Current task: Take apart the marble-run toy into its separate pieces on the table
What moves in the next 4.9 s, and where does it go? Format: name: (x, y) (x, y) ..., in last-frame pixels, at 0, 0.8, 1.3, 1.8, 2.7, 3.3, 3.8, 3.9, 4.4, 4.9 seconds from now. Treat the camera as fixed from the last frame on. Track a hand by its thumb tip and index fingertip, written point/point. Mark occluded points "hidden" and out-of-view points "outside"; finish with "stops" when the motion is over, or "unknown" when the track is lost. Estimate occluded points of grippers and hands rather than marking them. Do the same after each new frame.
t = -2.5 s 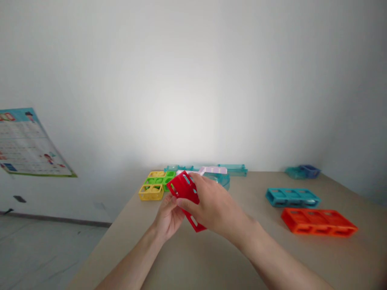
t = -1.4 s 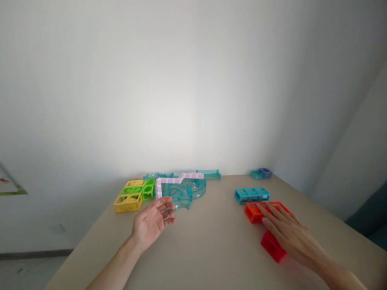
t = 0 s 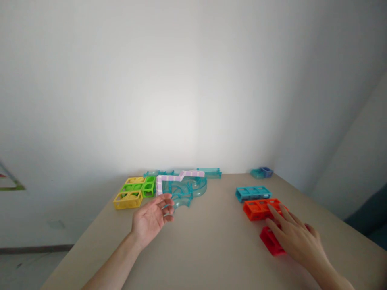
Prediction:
red block row: (285, 245) (282, 238) (280, 232) stops
yellow cube block: (135, 200) (135, 200) (135, 200) (135, 200) (134, 194) (138, 192) stops
left hand: (158, 199)/(169, 196) (158, 198)/(169, 196) (156, 197)/(164, 196) (142, 199)/(140, 190) (141, 193)/(128, 188) (134, 195)/(128, 190) (135, 192)/(130, 188) (136, 192)/(130, 188) (135, 191)/(128, 192) (115, 191)/(120, 188)

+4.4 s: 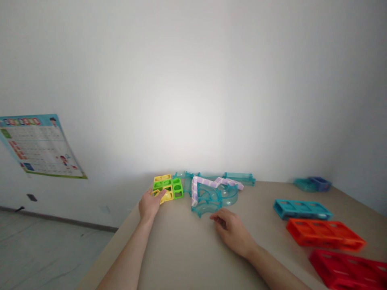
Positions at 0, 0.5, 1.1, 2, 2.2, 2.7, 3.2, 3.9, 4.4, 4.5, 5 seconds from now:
yellow cube block: (156, 196) (150, 193) (213, 224) (210, 230) (209, 229) (209, 229) (209, 226) (215, 222) (218, 218) (219, 217) (211, 222)
yellow cube block: (167, 194) (168, 192) (168, 192) (169, 194) (167, 199) (163, 196) (167, 195) (199, 218) (200, 211) (202, 208) (197, 212)
pair of green cubes: (177, 188) (177, 188) (177, 188) (177, 188) (179, 193) (174, 196) stops
left hand: (164, 190)/(158, 190) (149, 188)/(153, 186) (182, 193)/(183, 193) (168, 192)/(164, 185) (166, 194)/(163, 185) (161, 196)/(165, 194) (167, 188)/(168, 181) (199, 208)/(204, 225) (199, 213)/(203, 207) (196, 207)/(203, 202) (196, 204)/(203, 207)
right hand: (218, 222)/(210, 221) (217, 221)/(210, 221) (206, 229)/(207, 214) (205, 236)/(204, 216) (204, 236)/(203, 216) (204, 237)/(203, 217) (204, 235)/(205, 212) (209, 228)/(211, 210) (211, 220)/(216, 202) (211, 220)/(217, 201) (207, 234)/(209, 212)

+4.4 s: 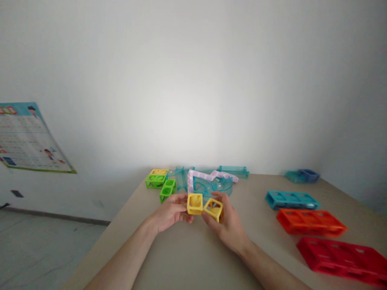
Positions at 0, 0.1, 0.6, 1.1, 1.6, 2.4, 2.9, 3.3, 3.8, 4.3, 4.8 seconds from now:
yellow cube block: (213, 210) (214, 210) (206, 215) (214, 206) (213, 207) (203, 205) (204, 201) (204, 212) (206, 220) stops
yellow cube block: (195, 204) (197, 201) (192, 205) (189, 220) (196, 225) (188, 209) (193, 214) (186, 214) (189, 216) stops
left hand: (193, 206)/(198, 200) (191, 200)/(197, 195) (191, 198)/(197, 200) (193, 202)/(199, 215) (200, 209)/(203, 218) (191, 194)/(197, 200) (194, 199)/(199, 209) (195, 206)/(201, 209) (197, 224)/(202, 207) (198, 225)/(205, 210) (199, 227)/(205, 217)
right hand: (205, 212)/(211, 195) (206, 213)/(212, 194) (201, 226)/(203, 205) (211, 208)/(215, 201) (208, 209)/(210, 203) (207, 212)/(199, 202) (206, 211)/(205, 201) (201, 223)/(208, 193) (198, 231)/(199, 209) (197, 232)/(200, 211) (198, 231)/(200, 213)

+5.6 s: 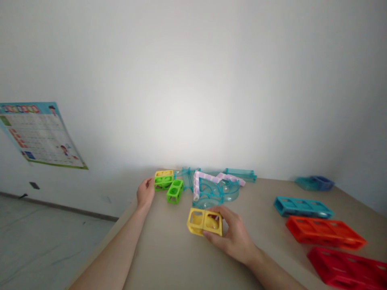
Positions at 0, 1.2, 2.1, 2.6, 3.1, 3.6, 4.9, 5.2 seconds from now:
yellow cube block: (213, 223) (210, 227) (209, 226) (210, 226) (210, 223) (232, 207) (223, 210) (220, 211)
yellow cube block: (197, 222) (193, 226) (193, 226) (193, 225) (193, 221) (219, 194) (209, 199) (207, 198)
yellow cube block: (160, 174) (154, 193) (150, 206) (153, 207) (147, 204) (198, 201) (199, 211) (197, 211)
yellow cube block: (169, 173) (158, 183) (157, 190) stops
pair of green cubes: (163, 183) (166, 190) (168, 193) stops
left hand: (152, 179)/(154, 179) (158, 194)/(157, 184) (155, 190)/(156, 190) (159, 200)/(159, 201) (148, 191)/(152, 195) (193, 192)/(198, 192) (201, 203)/(195, 208) (200, 200)/(194, 207)
right hand: (206, 231)/(208, 215) (203, 235)/(204, 218) (203, 234)/(204, 218) (203, 235)/(204, 219) (203, 230)/(205, 215) (231, 199)/(230, 197) (222, 200)/(218, 201) (219, 202)/(216, 200)

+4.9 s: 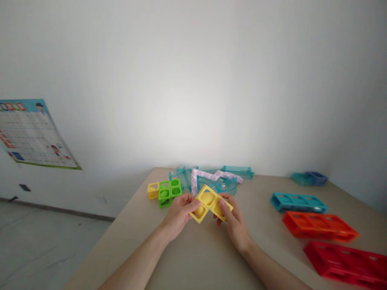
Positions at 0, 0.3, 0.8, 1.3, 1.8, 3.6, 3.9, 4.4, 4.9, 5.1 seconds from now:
yellow cube block: (222, 209) (220, 209) (219, 209) (219, 210) (218, 211) (217, 209) (222, 207) (217, 209) (211, 197) (211, 198)
yellow cube block: (208, 197) (206, 197) (205, 196) (205, 197) (204, 197) (204, 198) (209, 194) (201, 205) (196, 195) (197, 195)
yellow cube block: (198, 211) (196, 211) (195, 209) (195, 211) (193, 211) (195, 212) (198, 206) (203, 228) (198, 218) (197, 214)
yellow cube block: (154, 191) (154, 191) (154, 191) (154, 191) (154, 191) (142, 188) (163, 189) (195, 226) (195, 212) (197, 214)
left hand: (200, 201)/(194, 207) (199, 199)/(193, 206) (200, 202)/(194, 194) (200, 203)/(195, 197) (185, 192)/(185, 185) (140, 181)/(145, 177) (160, 181)/(168, 183) (197, 210)/(201, 219) (194, 199)/(200, 202) (193, 199)/(201, 200)
right hand: (221, 198)/(217, 199) (218, 200)/(215, 198) (217, 202)/(213, 200) (217, 203)/(212, 201) (215, 204)/(211, 201) (215, 204)/(213, 203) (219, 200)/(216, 200) (213, 205)/(215, 193) (206, 220)/(206, 208) (209, 216)/(206, 212)

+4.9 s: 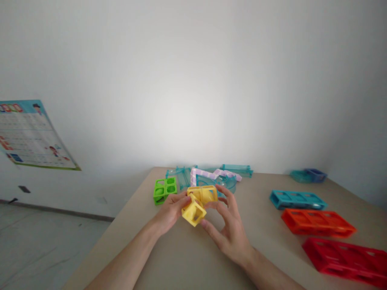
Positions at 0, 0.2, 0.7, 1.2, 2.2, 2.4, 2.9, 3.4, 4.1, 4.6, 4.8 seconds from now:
yellow cube block: (209, 196) (210, 196) (199, 181) (200, 179) (212, 209) (211, 209) (207, 211) (204, 210) stops
yellow cube block: (195, 194) (195, 194) (186, 187) (187, 186) (196, 206) (194, 208) (191, 210) stops
yellow cube block: (197, 217) (196, 213) (192, 203) (195, 202) (193, 227) (193, 227) (191, 230) (189, 230) (188, 230) (187, 229) (189, 225)
yellow cube block: (193, 211) (195, 212) (211, 201) (214, 198) (210, 229) (209, 228) (207, 232) (205, 231) (206, 230) (204, 229) (204, 226)
left hand: (192, 198)/(199, 201) (191, 198)/(200, 199) (188, 197)/(185, 191) (188, 196)/(188, 182) (201, 221)/(201, 198) (201, 221)/(199, 199) (201, 220)/(199, 200) (198, 210)/(196, 199) (196, 203)/(196, 200) (198, 209)/(196, 200) (200, 220)/(197, 201)
right hand: (205, 219)/(205, 207) (208, 215)/(205, 211) (221, 203)/(218, 206) (223, 198)/(221, 203) (212, 206)/(214, 201) (209, 206)/(211, 196) (203, 217)/(204, 201) (205, 213)/(204, 197) (204, 213)/(205, 200) (204, 217)/(205, 200) (205, 218)/(206, 202)

